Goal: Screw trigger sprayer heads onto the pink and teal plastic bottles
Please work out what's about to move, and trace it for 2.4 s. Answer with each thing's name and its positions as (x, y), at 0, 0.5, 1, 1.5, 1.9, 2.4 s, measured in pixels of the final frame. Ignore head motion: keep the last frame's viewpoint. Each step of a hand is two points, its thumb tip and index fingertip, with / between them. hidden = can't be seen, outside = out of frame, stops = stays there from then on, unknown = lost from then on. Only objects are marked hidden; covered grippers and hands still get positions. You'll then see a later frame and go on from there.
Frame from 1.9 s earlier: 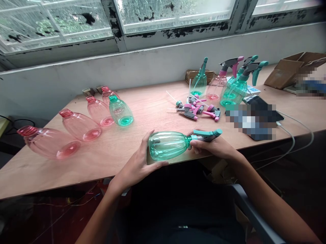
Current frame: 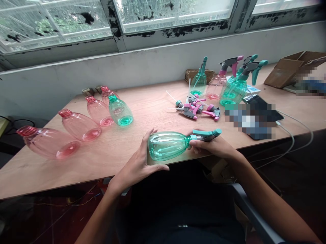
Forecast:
left hand: (168, 166)/(155, 129) (164, 158)/(153, 128) (164, 159)/(152, 128) (165, 163)/(152, 128) (159, 157)/(151, 131) (161, 165)/(147, 129)

